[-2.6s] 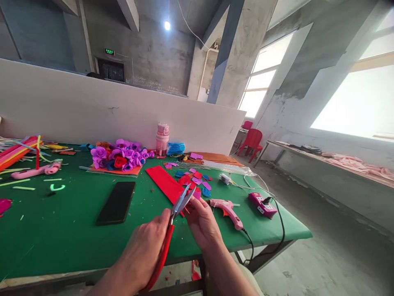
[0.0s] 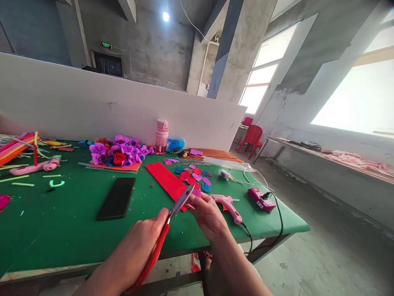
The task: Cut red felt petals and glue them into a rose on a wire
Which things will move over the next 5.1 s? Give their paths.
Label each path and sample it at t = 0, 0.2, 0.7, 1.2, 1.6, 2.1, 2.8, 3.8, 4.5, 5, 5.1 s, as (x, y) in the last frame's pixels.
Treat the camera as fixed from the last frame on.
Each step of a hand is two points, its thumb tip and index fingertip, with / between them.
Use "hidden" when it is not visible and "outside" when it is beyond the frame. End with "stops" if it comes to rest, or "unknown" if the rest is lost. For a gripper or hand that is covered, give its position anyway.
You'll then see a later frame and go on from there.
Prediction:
red and yellow handled scissors: (167, 225) (167, 227) (158, 212) (155, 212) (157, 209) (165, 226) (154, 210) (166, 226) stops
purple petal with red felt piece: (196, 192) (196, 193) (189, 202) (178, 208) (178, 205) (195, 199) (176, 209) (196, 194) stops
left hand: (162, 230)/(166, 230) (163, 232)/(164, 235) (170, 215)/(168, 207) (172, 214)/(168, 202) (173, 210)/(168, 199) (164, 227)/(171, 222) (172, 214)/(168, 200) (160, 226)/(172, 217) (158, 229)/(168, 227) stops
right hand: (191, 195)/(187, 196) (191, 196)/(189, 198) (185, 204)/(185, 208) (170, 213)/(173, 218) (176, 205)/(175, 209) (193, 196)/(192, 199) (173, 210)/(172, 214) (193, 195)/(190, 194) (189, 198)/(187, 199) stops

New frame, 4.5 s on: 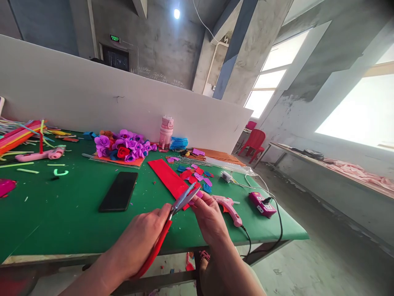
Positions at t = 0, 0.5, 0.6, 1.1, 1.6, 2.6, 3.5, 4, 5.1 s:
red and yellow handled scissors: (169, 221) (169, 220) (169, 220) (168, 221) (169, 222) (155, 203) (155, 200) (161, 220) (164, 224)
purple petal with red felt piece: (198, 193) (197, 194) (198, 193) (198, 194) (199, 194) (178, 212) (177, 201) (195, 197) (196, 197)
left hand: (160, 224)/(169, 223) (157, 225)/(169, 224) (157, 225)/(169, 225) (160, 225)/(167, 227) (161, 227)/(168, 228) (170, 210)/(167, 195) (173, 200)/(164, 187) (160, 222)/(163, 221) (155, 224)/(164, 227)
right hand: (192, 196)/(190, 197) (193, 196)/(190, 197) (193, 196)/(190, 198) (194, 196)/(191, 197) (195, 196)/(193, 198) (173, 216)/(173, 217) (177, 202)/(174, 204) (197, 196)/(195, 197) (195, 197)/(197, 203)

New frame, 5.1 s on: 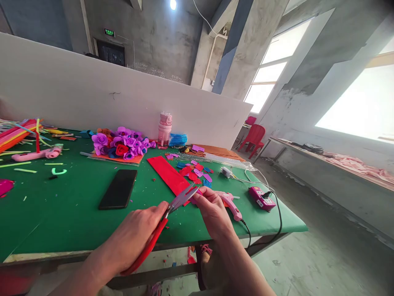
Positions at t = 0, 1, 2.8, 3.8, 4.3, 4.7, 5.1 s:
red and yellow handled scissors: (164, 220) (164, 220) hidden hidden (170, 228) stops
right hand: (194, 193)/(196, 198) (196, 195)/(199, 198) (196, 190)/(195, 190) (196, 190)/(194, 190) (197, 189)/(196, 189) (195, 190)/(194, 191) (195, 190)/(193, 191)

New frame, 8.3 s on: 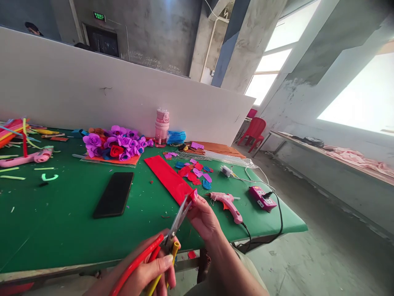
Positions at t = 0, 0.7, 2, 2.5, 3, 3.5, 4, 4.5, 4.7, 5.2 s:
left hand: (175, 248)/(177, 260) (174, 247)/(174, 272) (177, 249)/(177, 254) (179, 248)/(178, 246) (175, 249)/(173, 283) (175, 250)/(171, 277) (174, 248)/(170, 280) (172, 247)/(171, 277) (171, 246)/(165, 290) (174, 247)/(177, 263)

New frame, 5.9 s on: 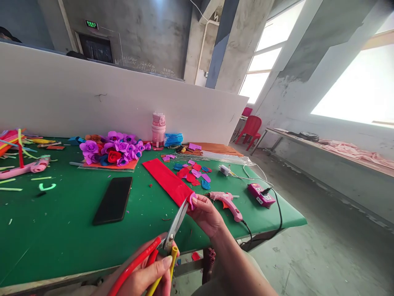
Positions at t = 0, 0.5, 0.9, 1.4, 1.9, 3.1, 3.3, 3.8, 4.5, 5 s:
red and yellow handled scissors: (167, 245) (166, 243) (167, 243) (165, 246) (167, 245) (165, 240) (148, 227) (136, 219) (134, 219) (128, 220)
purple petal with red felt piece: (191, 201) (191, 203) (192, 202) (192, 203) (192, 203) (183, 216) (189, 204) (165, 218) (158, 222) (163, 215)
left hand: (174, 251)/(180, 262) (173, 249)/(171, 286) (172, 252)/(178, 270) (170, 253)/(177, 272) (169, 256)/(178, 270) (170, 242)/(177, 247) (159, 231)/(162, 226) (157, 221)/(147, 205) (154, 221)/(148, 205) (149, 220)/(140, 205)
right hand: (193, 199)/(192, 203) (191, 201)/(191, 205) (193, 201)/(193, 205) (192, 202)/(191, 205) (192, 201)/(191, 205) (185, 214)/(185, 217) (189, 204)/(188, 209) (168, 216)/(167, 216) (160, 221)/(154, 217) (165, 212)/(163, 217)

